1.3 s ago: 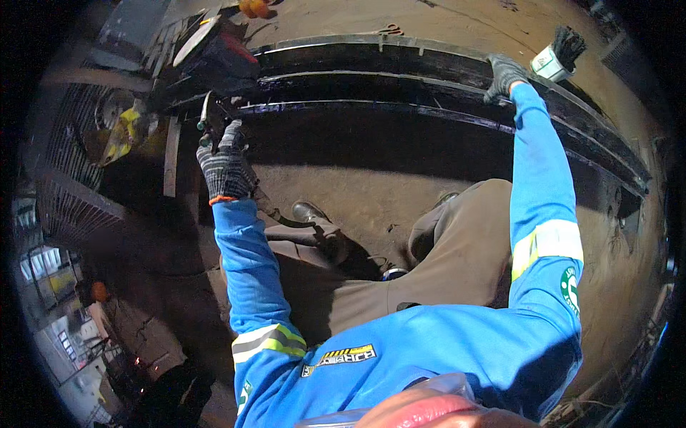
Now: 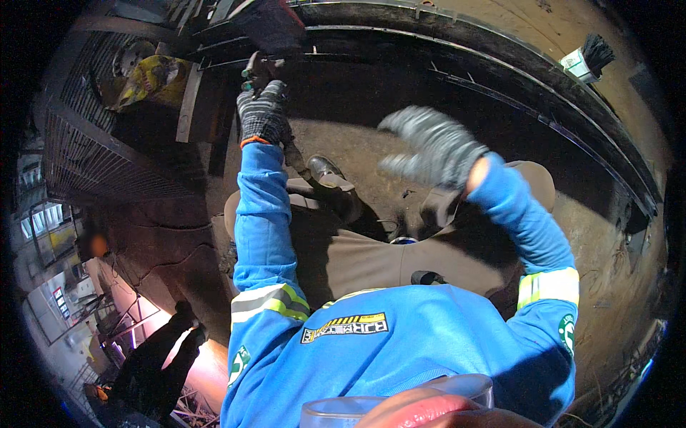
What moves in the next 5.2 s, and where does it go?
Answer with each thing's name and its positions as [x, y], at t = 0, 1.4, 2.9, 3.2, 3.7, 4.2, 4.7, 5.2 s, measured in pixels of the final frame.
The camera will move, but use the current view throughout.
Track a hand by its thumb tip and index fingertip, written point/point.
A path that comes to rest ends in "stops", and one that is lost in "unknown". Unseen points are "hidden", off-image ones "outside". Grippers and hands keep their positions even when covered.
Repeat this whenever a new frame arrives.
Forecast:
paint spray gun with cup: [268, 45] [273, 42] [321, 33] [326, 34] [469, 85] [350, 33] [310, 30] [423, 52]
left hand: [281, 83]/[273, 77] [280, 79]/[269, 74] [315, 79]/[308, 62] [322, 79]/[311, 52] [430, 117]/[423, 88] [348, 78]/[329, 72] [316, 65]/[300, 64] [389, 88]/[380, 68]
right hand: [392, 164]/[393, 124] [341, 203]/[336, 158] [372, 208]/[367, 187] [372, 204]/[369, 185] [379, 190]/[379, 182] [380, 191]/[376, 178] [379, 195]/[373, 179] [380, 198]/[381, 176]

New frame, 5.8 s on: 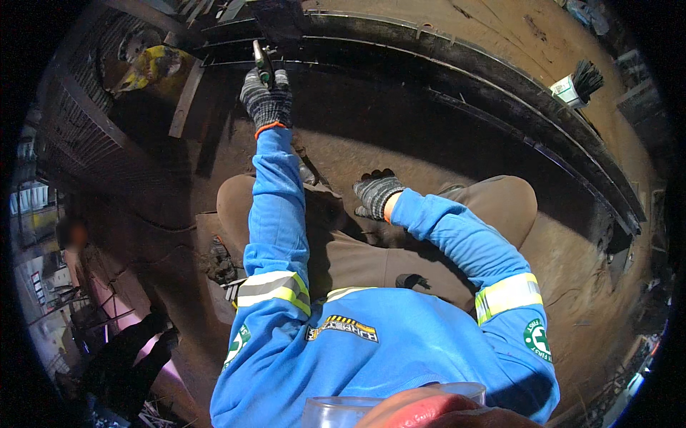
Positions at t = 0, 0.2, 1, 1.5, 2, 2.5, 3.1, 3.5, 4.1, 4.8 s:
paint spray gun with cup: [273, 41] [259, 40] [465, 117] [390, 67] [282, 17] [398, 49] [417, 49] [310, 30] [419, 48] [394, 37]
left hand: [280, 72]/[263, 72] [271, 73]/[253, 73] [431, 142]/[426, 119] [370, 103]/[360, 94] [285, 48]/[275, 41] [377, 86]/[365, 77] [396, 87]/[382, 78] [316, 61]/[297, 59] [396, 82]/[384, 68] [379, 75]/[361, 65]
right hand: [363, 211]/[361, 192] [360, 211]/[358, 192] [376, 220]/[378, 202] [370, 218]/[370, 197] [363, 195]/[357, 182] [364, 203]/[367, 186] [370, 204]/[372, 189] [365, 206]/[367, 184] [370, 207]/[372, 190] [370, 206]/[371, 188]

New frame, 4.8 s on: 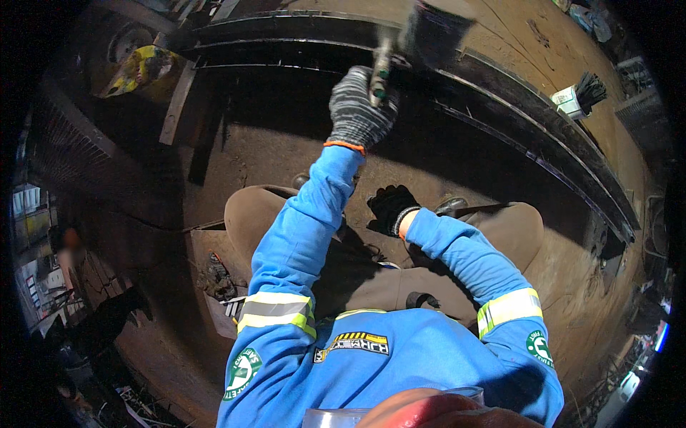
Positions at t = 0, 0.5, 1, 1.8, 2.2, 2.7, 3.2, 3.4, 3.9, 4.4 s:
paint spray gun with cup: [409, 51] [332, 31] [467, 87] [352, 37] [367, 35] [334, 26] [397, 50] [482, 87] [376, 32] [250, 15]
left hand: [391, 93]/[372, 80] [335, 72]/[312, 66] [429, 121]/[424, 98] [350, 76]/[324, 69] [354, 75]/[332, 68] [333, 64]/[311, 60] [368, 85]/[372, 58] [441, 117]/[439, 104] [362, 67]/[349, 63] [254, 47]/[249, 45]

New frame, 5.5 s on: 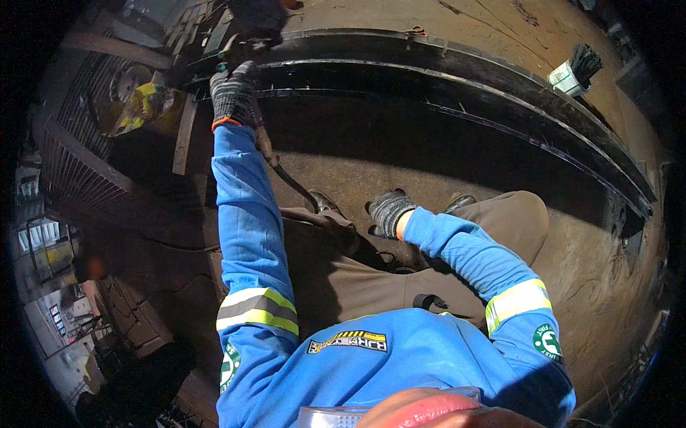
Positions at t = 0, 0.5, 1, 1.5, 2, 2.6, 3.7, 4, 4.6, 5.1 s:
paint spray gun with cup: [249, 39] [231, 36] [230, 44] [231, 47] [308, 39] [337, 41] [422, 47] [435, 42] [308, 31] [425, 52]
long black metal channel beam: [413, 68] [420, 67] [410, 60] [411, 56] [439, 55] stops
left hand: [245, 68]/[248, 62] [235, 70]/[232, 69] [241, 74]/[236, 65] [244, 78]/[247, 73] [285, 81]/[292, 73] [303, 80]/[312, 75] [379, 74]/[383, 62] [387, 78]/[395, 69] [310, 65]/[303, 61] [383, 75]/[392, 67]
right hand: [376, 228]/[376, 212] [495, 86]/[497, 39] [492, 98]/[497, 60] [493, 103]/[503, 62] [371, 214]/[371, 191] [380, 213]/[379, 189] [381, 211]/[382, 192] [383, 210]/[384, 189] [379, 212]/[377, 187] [384, 208]/[385, 188]

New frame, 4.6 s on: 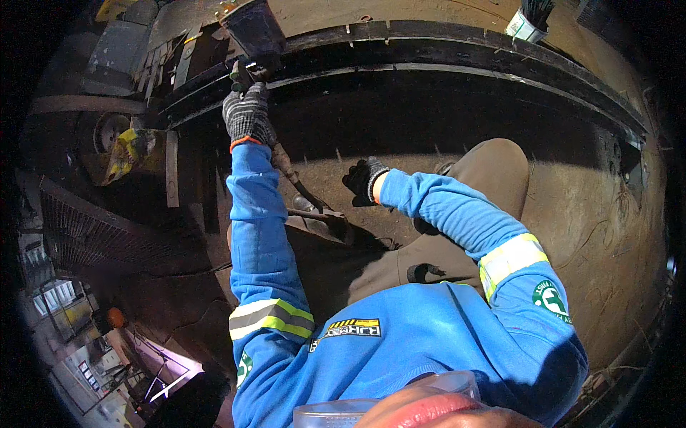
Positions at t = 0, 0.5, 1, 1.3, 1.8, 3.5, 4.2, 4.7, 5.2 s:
paint spray gun with cup: [254, 56] [359, 49] [309, 56] [227, 77] [213, 80] [309, 39] [235, 62] [344, 49] [319, 29]
left hand: [263, 87]/[255, 84] [326, 81]/[333, 71] [292, 83]/[302, 80] [234, 106]/[232, 105] [227, 104]/[223, 105] [277, 88]/[284, 76] [244, 88]/[239, 86] [323, 79]/[326, 68] [304, 67]/[299, 56]
right hand: [357, 204]/[350, 182] [360, 200]/[357, 182] [361, 199]/[355, 177] [358, 201]/[352, 183] [360, 197]/[356, 183] [366, 202]/[364, 183] [361, 197]/[358, 182] [364, 198]/[360, 178] [374, 178]/[370, 155]

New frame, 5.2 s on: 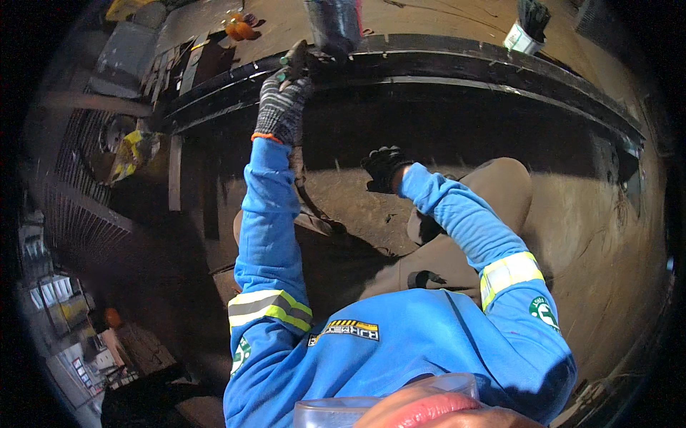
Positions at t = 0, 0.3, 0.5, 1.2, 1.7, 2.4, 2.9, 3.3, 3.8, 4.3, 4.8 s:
paint spray gun with cup: [319, 45] [278, 56] [234, 69] [332, 39] [326, 43] [224, 94] [208, 79] [214, 79] [213, 86] [205, 95] [334, 65]
long black metal channel beam: [381, 61] [381, 61] [381, 61] [381, 61] [381, 61] [393, 57] [387, 62] [362, 59] [347, 55] stops
left hand: [305, 80]/[300, 70] [280, 84]/[269, 78] [239, 93]/[226, 88] [300, 68]/[309, 65] [305, 77]/[304, 67] [233, 119]/[235, 118] [218, 112]/[211, 98] [222, 112]/[227, 111] [227, 114]/[227, 115] [222, 112]/[209, 104] [332, 110]/[316, 92]
right hand: [369, 189]/[365, 167] [364, 195]/[362, 172] [362, 199]/[360, 177] [363, 200]/[360, 179] [364, 201]/[362, 179] [443, 89]/[437, 49] [442, 87]/[439, 54] [439, 103]/[438, 70] [415, 82]/[416, 53] [347, 223]/[345, 209] [349, 233]/[348, 212]

